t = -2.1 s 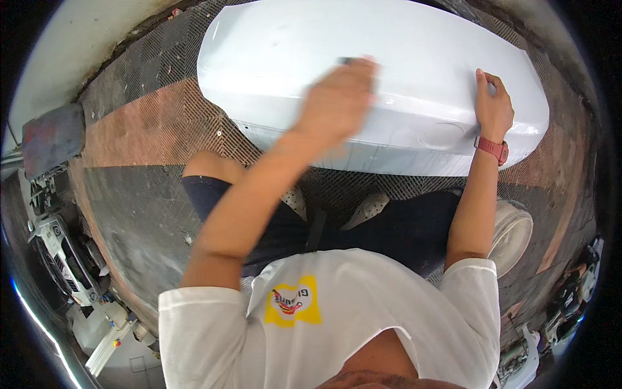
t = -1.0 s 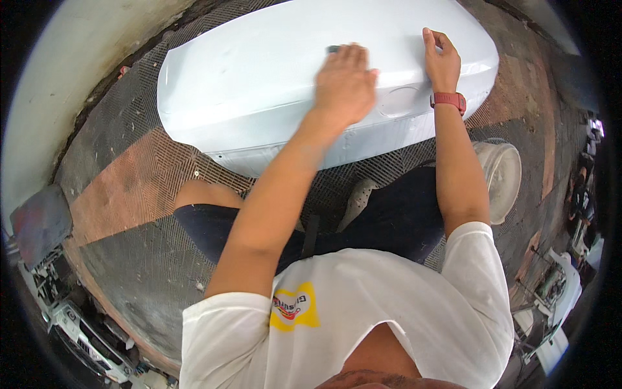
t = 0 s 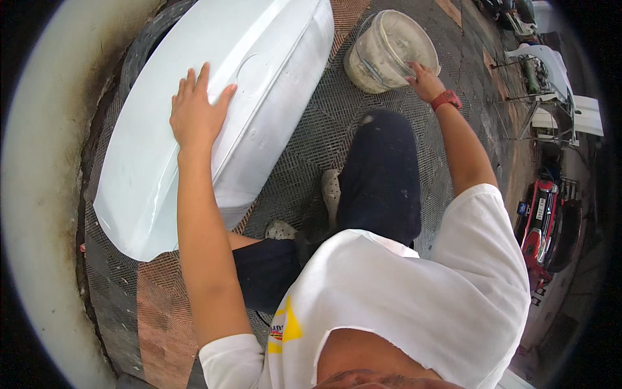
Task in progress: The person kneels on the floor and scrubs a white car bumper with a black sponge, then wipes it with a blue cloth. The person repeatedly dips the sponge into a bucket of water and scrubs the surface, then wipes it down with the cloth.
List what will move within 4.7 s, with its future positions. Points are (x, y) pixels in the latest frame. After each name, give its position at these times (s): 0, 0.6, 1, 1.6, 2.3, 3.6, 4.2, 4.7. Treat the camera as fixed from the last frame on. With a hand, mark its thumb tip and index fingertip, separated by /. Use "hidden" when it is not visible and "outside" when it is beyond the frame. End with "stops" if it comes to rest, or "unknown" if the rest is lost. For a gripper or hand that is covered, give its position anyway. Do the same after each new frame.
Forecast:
black sanding sponge: (373, 52) (390, 72) hidden hidden (237, 18) (131, 181) (168, 144) (228, 80)
dirty white plastic bucket: (391, 53) (409, 65) (404, 77) stops
left hand: (231, 87)/(203, 64) (211, 96)/(184, 78) (215, 97)/(186, 79) (224, 91)/(192, 79) (208, 129)/(183, 107) (201, 177)/(136, 183) unknown
right hand: (408, 76)/(410, 64) (398, 105)/(404, 100) (377, 107)/(373, 107) (381, 98)/(379, 102) (248, 15)/(225, 10) (127, 195)/(125, 185) (182, 186)/(164, 166) (212, 113)/(224, 72)

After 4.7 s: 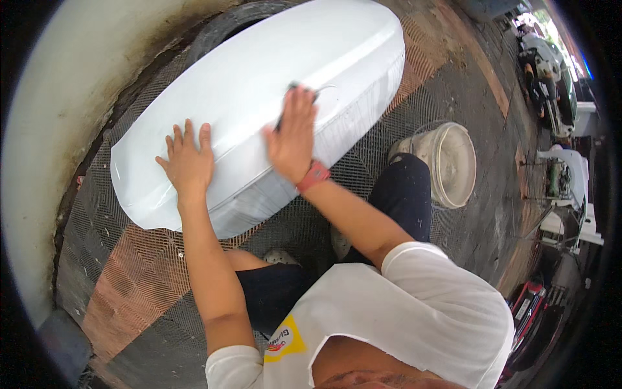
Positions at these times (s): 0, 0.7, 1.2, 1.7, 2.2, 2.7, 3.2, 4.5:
black sanding sponge: (295, 99) (376, 69) (369, 91) (363, 108) (358, 123) (369, 96) (342, 119) hidden
left hand: (207, 129)/(183, 124) (201, 127)/(183, 122) (193, 129)/(181, 123) (190, 129)/(179, 126) (187, 129)/(177, 126) (188, 128)/(179, 124) (191, 127)/(178, 122) (191, 133)/(177, 127)
right hand: (270, 124)/(298, 91) (358, 59)/(377, 59) (358, 39)/(372, 29) (388, 50)/(398, 54) (352, 116)/(363, 120) (356, 97)/(370, 91) (329, 118)/(341, 108) (413, 171)/(413, 172)

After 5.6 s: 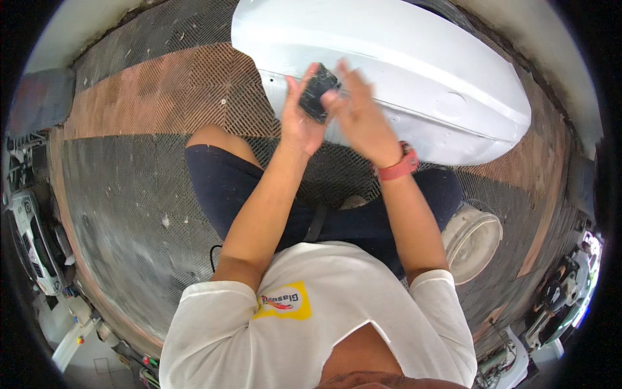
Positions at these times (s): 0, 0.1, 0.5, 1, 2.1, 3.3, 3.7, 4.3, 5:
black sanding sponge: (319, 92) (282, 76) (379, 50) (277, 56) (284, 114) (309, 89) (343, 90) (457, 147) (331, 98)
left hand: (284, 77)/(315, 65) (266, 64)/(271, 54) (412, 84)/(391, 47) (317, 56)/(283, 44) (289, 103)/(275, 112) (318, 81)/(285, 80) (338, 82)/(313, 85) (276, 28)/(259, 12) (302, 43)/(269, 18)
right hand: (332, 93)/(343, 67) (402, 49)/(415, 34) (437, 42)/(443, 44) (435, 43)/(442, 46) (435, 42)/(443, 43) (435, 39)/(442, 49) (388, 99)/(404, 93) (466, 147)/(464, 147) (313, 99)/(343, 99)

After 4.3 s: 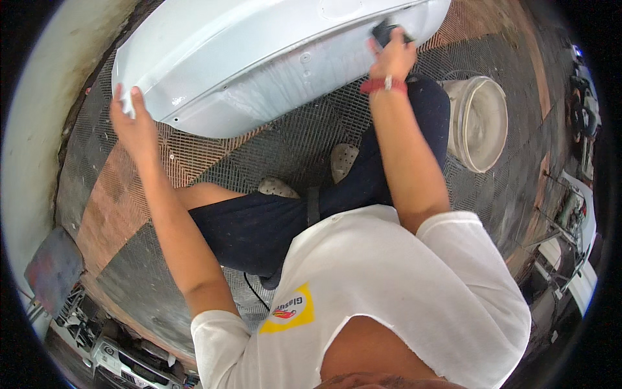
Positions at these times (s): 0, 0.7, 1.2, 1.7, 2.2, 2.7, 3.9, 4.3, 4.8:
black sanding sponge: (388, 35) (239, 87) (335, 72) (337, 84) hidden hidden (388, 54) (404, 49) (368, 64)
left hand: (135, 89)/(120, 86) (172, 72)/(138, 77) (178, 78)/(138, 81) unknown
right hand: (396, 29)/(395, 29) (224, 101)/(250, 78) (324, 66)/(346, 74) (338, 78)/(343, 87) (379, 41)/(391, 52) (348, 26)/(366, 28) (379, 48)/(391, 55) (397, 46)/(406, 55) (434, 22)/(434, 23)

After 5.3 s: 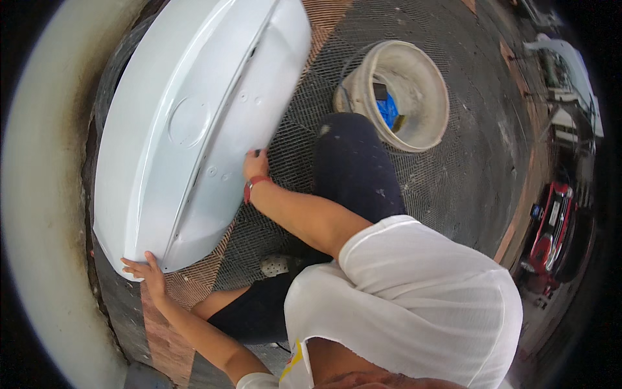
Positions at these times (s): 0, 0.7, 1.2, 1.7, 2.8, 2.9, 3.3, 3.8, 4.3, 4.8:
black sanding sponge: (258, 153) (373, 92) (380, 95) (387, 98) (387, 98) (387, 98) (387, 98) (387, 98) (387, 98) hidden
blue cloth: (387, 110) (387, 110) (391, 122) (424, 65) (93, 264) (98, 284) (109, 238) (403, 81) (369, 96) (376, 98)
left hand: (145, 251)/(121, 258) (143, 249)/(121, 258) (162, 209)/(130, 208) (269, 88)/(245, 68) (136, 182)/(131, 176) (132, 212)/(123, 210) (163, 204)/(134, 211) (189, 163)/(145, 145) (187, 171)/(139, 155) unknown
right hand: (254, 144)/(259, 145) (369, 116)/(365, 104) (383, 114)/(382, 108) (449, 50)/(432, 45) (71, 244)/(81, 224) (79, 268)/(83, 255) (92, 188)/(109, 171) (387, 55)/(394, 50) (355, 120)/(356, 99) (367, 85)/(364, 87)

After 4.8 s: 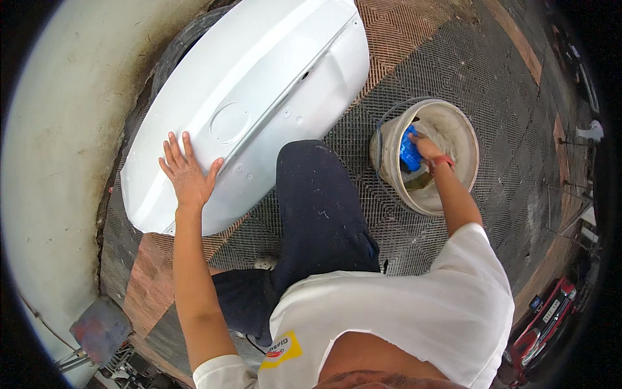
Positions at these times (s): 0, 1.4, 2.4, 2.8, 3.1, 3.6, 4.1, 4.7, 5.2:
blue cloth: (410, 150) (223, 55) (434, 113) (432, 144) (434, 145) (438, 146) (442, 80) (161, 227) (217, 141)
right hand: (410, 133)/(407, 133) (191, 38)/(213, 38) (433, 101)/(442, 96) (426, 139)/(437, 138) (421, 158)/(429, 151) (431, 142)/(431, 137) (439, 74)/(442, 61) (154, 227)/(157, 215) (198, 142)/(214, 127)

